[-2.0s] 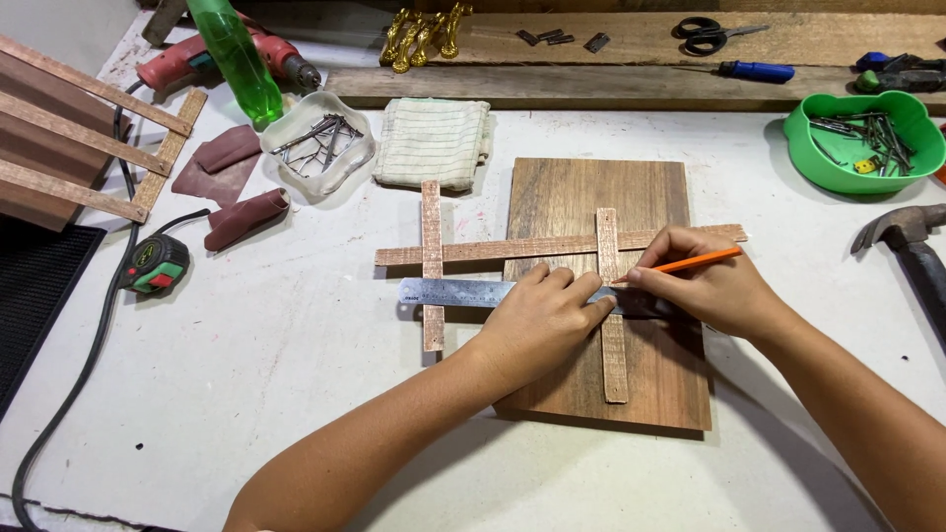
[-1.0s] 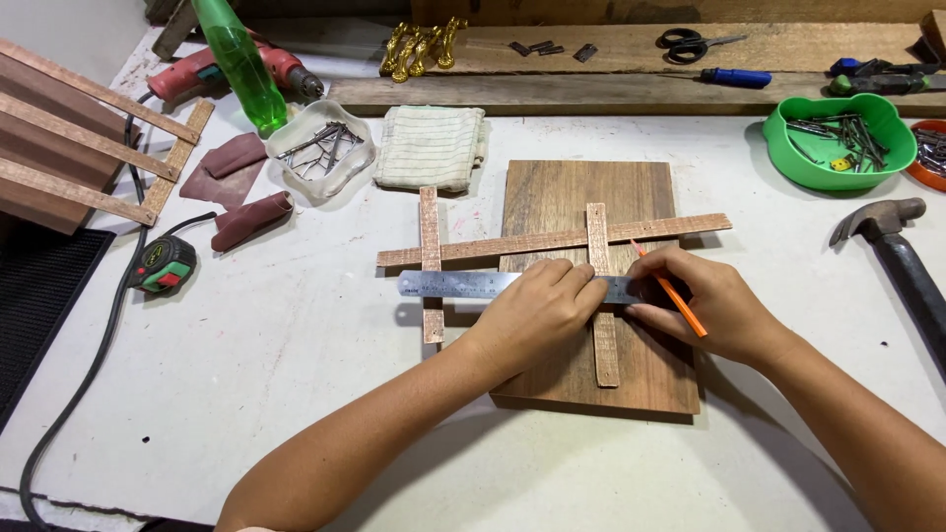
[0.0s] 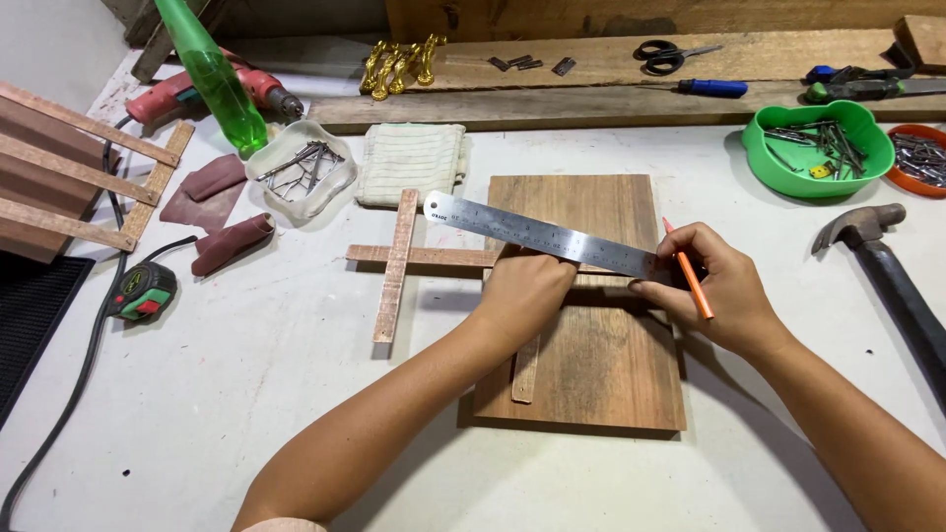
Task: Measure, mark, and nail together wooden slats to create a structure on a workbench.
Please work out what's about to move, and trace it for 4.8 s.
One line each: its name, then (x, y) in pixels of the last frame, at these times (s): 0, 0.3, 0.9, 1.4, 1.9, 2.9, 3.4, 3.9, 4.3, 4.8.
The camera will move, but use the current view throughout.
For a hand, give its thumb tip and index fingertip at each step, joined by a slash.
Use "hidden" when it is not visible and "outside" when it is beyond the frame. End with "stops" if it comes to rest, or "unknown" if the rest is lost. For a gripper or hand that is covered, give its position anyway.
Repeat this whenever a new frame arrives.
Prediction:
steel ruler: (554, 241) (530, 204) (618, 194) (786, 181) (796, 295) (782, 285) (786, 286) (787, 286) (814, 285) (774, 285)
orange pencil: (689, 272) (675, 265) (706, 263) (725, 286) (705, 303) (709, 308) (708, 306) (709, 305) (708, 298) (663, 239)
short wooden slat: (526, 347) (504, 343) (512, 290) stops
cross of joined wooden slats: (458, 257) (432, 259) (437, 259) (440, 262) (440, 258) (430, 262) stops
left hand: (554, 277)/(555, 278) (526, 274)/(536, 261) (638, 282)/(617, 281) (627, 284)/(654, 252) (614, 286)/(627, 258) (612, 303)/(614, 276) (610, 298)/(601, 287) (593, 288)/(592, 295) (586, 302)/(600, 281) (595, 311)/(610, 289)
right hand: (638, 290)/(663, 260) (628, 264)/(635, 252) (656, 264)/(676, 240) (670, 282)/(700, 262) (671, 311)/(671, 290) (689, 311)/(673, 289) (685, 311)/(674, 290) (691, 310)/(675, 289) (680, 304)/(672, 277) (630, 255)/(629, 259)

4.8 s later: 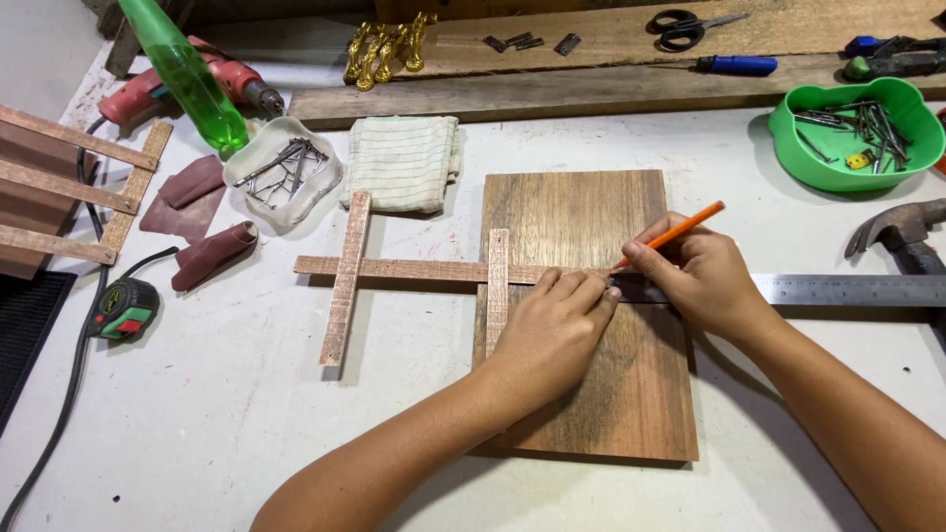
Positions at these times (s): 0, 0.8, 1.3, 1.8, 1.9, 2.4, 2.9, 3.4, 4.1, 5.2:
steel ruler: (791, 290) (815, 286) (801, 267) (795, 254) (796, 253) (790, 266) stops
orange pencil: (670, 235) (694, 268) (703, 245) (677, 237) (672, 242) (680, 277) (684, 347) stops
short wooden slat: (497, 318) (497, 318) (487, 351) (475, 357) (465, 360) (458, 352) (598, 251) (602, 250) (593, 284) (597, 281)
cross of joined wooden slats: (424, 270) (416, 267) (410, 280) (416, 295) (416, 295) (417, 301) (417, 301) (417, 290) (415, 268) (415, 271)
left hand: (597, 315)/(613, 290) (593, 305)/(593, 292) (502, 280)/(507, 241) (525, 275)/(537, 245) (530, 273)/(544, 246) (542, 257)/(561, 217) (589, 201)/(582, 138) (565, 266)/(569, 245) (578, 274)/(576, 252) (583, 278)/(579, 260)
right hand: (634, 252)/(633, 256) (667, 272)/(662, 250) (662, 260)/(676, 233) (654, 238)/(654, 219) (656, 244)/(655, 226) (695, 280)/(673, 252) (601, 251)/(601, 261) (617, 255)/(615, 210) (595, 290)/(592, 239) (595, 283)/(590, 248)

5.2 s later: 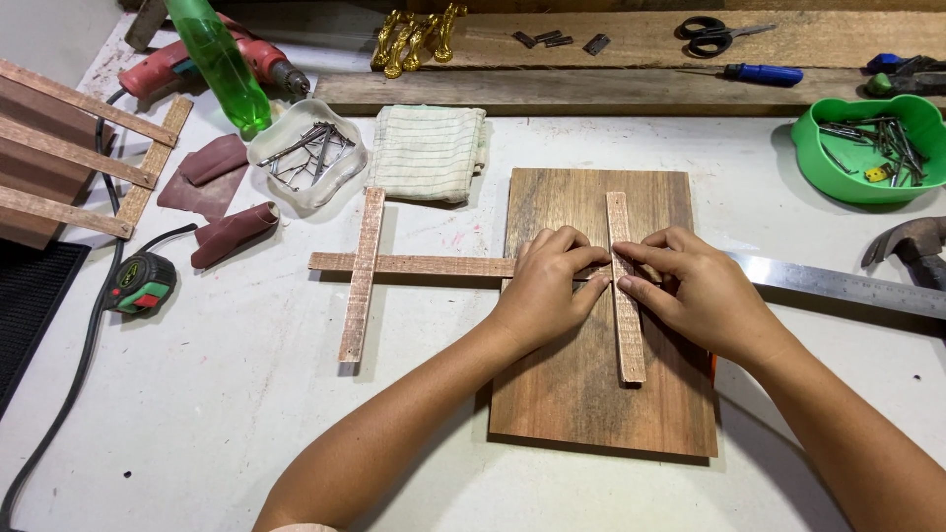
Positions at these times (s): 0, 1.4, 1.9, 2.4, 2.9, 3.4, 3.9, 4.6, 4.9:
short wooden slat: (624, 287) (622, 286) (621, 283) (619, 285) (609, 210) stops
left hand: (608, 282)/(604, 263) (615, 288)/(603, 266) (613, 288)/(603, 263) (619, 290)/(613, 254) (887, 239)/(893, 211) outside outside outside outside
right hand: (621, 288)/(616, 252) (615, 292)/(616, 257) (619, 290)/(621, 255) (635, 288)/(634, 250) outside outside outside outside outside

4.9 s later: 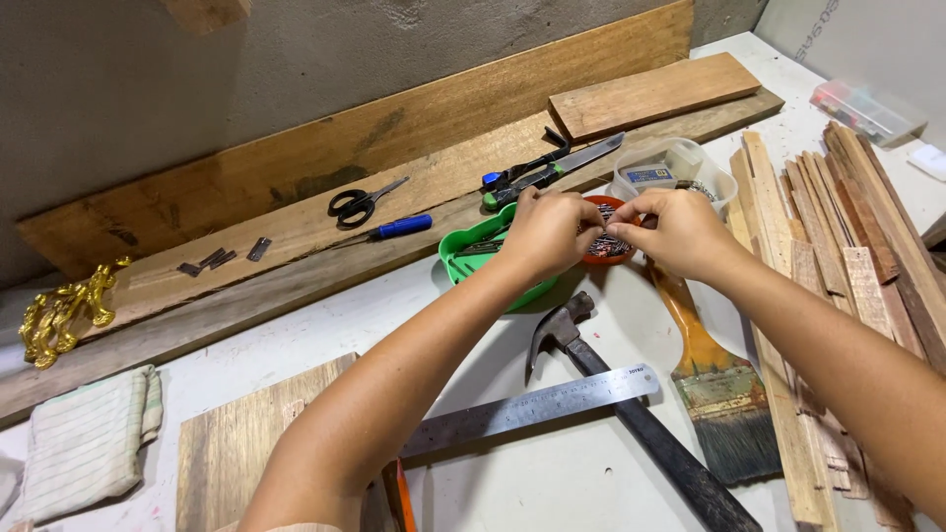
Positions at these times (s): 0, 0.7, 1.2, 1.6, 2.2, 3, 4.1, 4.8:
short wooden slat: (293, 414) (293, 414) (293, 414) (339, 504) (345, 503) (337, 513) (332, 517) (329, 529)
small metal nail: (606, 226) (464, 413) (307, 502) (291, 507) (288, 515) (293, 517) (292, 528) hidden
left hand: (599, 234)/(598, 230) (449, 427)/(442, 410) (261, 525)/(273, 501) outside/(285, 492) outside/(296, 492) outside/(288, 494) outside/(299, 501) outside/(303, 502)
right hand: (612, 232)/(619, 223) (471, 406)/(480, 398) (311, 512)/(306, 496) (297, 513)/(294, 498) (294, 521)/(286, 500) (308, 531)/(304, 517) outside/(298, 530) outside

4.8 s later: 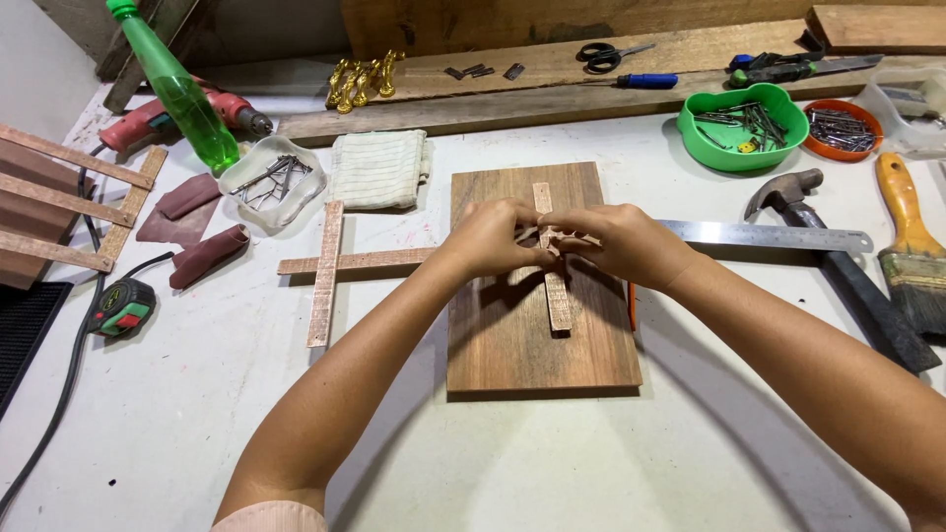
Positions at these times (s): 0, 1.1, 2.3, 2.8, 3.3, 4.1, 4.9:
steel ruler: (732, 233) (665, 214) (441, 161) (425, 158) (456, 152) stops
short wooden slat: (551, 262) (523, 231) (523, 231) (523, 231) (506, 260) (547, 255) (545, 253)
cross of joined wooden slats: (389, 259) (418, 236) (418, 236) (418, 236) (338, 252) (377, 259) (377, 262)
left hand: (554, 268)/(545, 233) (769, 218)/(775, 209) (511, 161)/(526, 129) (500, 165)/(509, 147) (457, 243)/(478, 224) (530, 233)/(547, 218) (531, 228)/(545, 215)
right hand: (560, 254)/(545, 224) (813, 230)/(810, 195) (543, 152)/(537, 128) (523, 160)/(515, 139) (491, 267)/(493, 227) (564, 251)/(556, 225) (554, 244)/(552, 228)

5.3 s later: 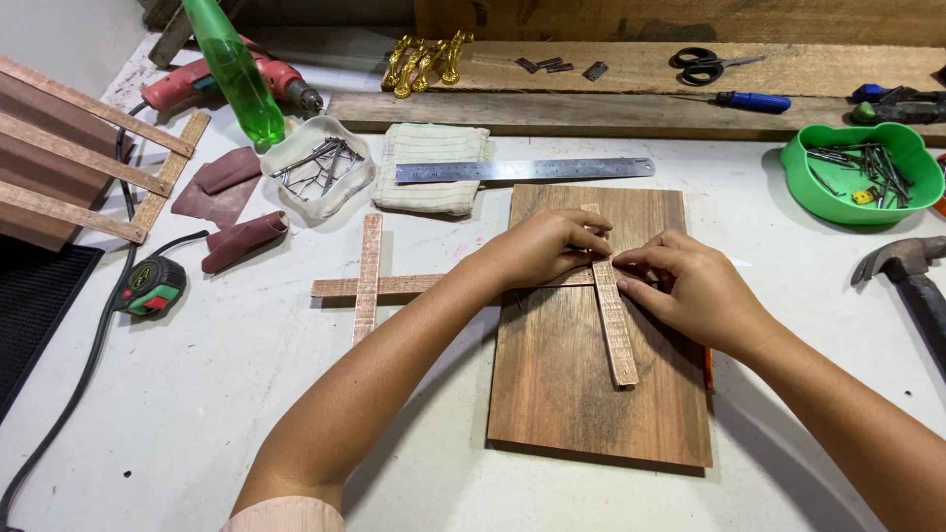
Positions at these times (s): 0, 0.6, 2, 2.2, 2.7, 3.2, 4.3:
short wooden slat: (608, 297) (598, 255) (604, 292) (603, 291) (606, 290) (604, 291) (606, 282)
cross of joined wooden slats: (421, 284) (368, 286) (429, 284) stops
small metal nail: hidden (518, 287) (612, 270) (609, 270) (605, 270) (606, 274) (611, 269)
left hand: (592, 262)/(612, 250) (501, 288)/(508, 285) (609, 300)/(591, 240) (608, 303)/(591, 242) (610, 304)/(595, 243) (610, 303)/(593, 243) (611, 297)/(590, 235)
right hand: (621, 287)/(619, 265) (532, 304)/(530, 290) (621, 259)/(617, 256) (616, 263)/(612, 259) (616, 270)/(610, 259) (615, 275)/(616, 266) (618, 262)/(616, 254)

